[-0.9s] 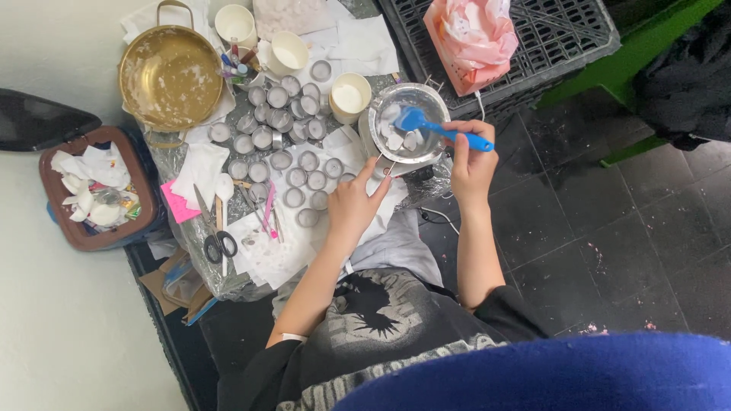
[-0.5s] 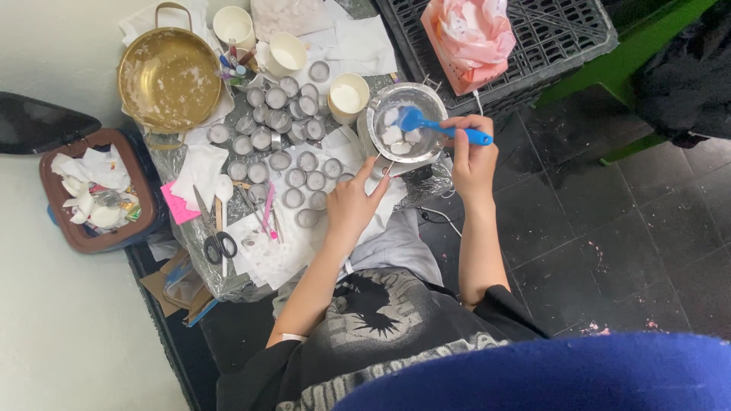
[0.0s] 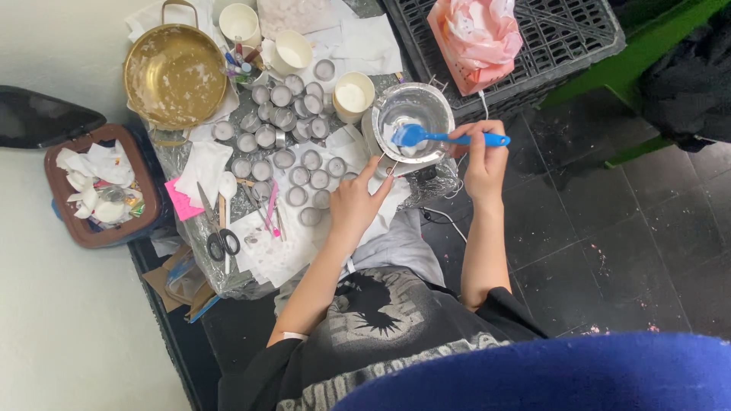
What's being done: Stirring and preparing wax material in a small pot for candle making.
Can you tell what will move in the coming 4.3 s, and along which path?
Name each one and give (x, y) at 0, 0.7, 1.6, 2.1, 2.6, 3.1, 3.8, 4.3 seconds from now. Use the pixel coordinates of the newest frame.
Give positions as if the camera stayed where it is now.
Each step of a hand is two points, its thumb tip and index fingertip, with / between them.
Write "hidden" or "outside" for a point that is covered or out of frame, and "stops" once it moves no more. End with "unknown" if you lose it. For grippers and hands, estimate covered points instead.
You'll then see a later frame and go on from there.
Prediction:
right hand: (476, 130)/(472, 132) (471, 131)/(467, 135) (478, 128)/(476, 130) (464, 140)/(466, 142) (460, 145)/(459, 145) (466, 141)/(462, 139) (497, 138)/(491, 137) (467, 144)/(467, 142)

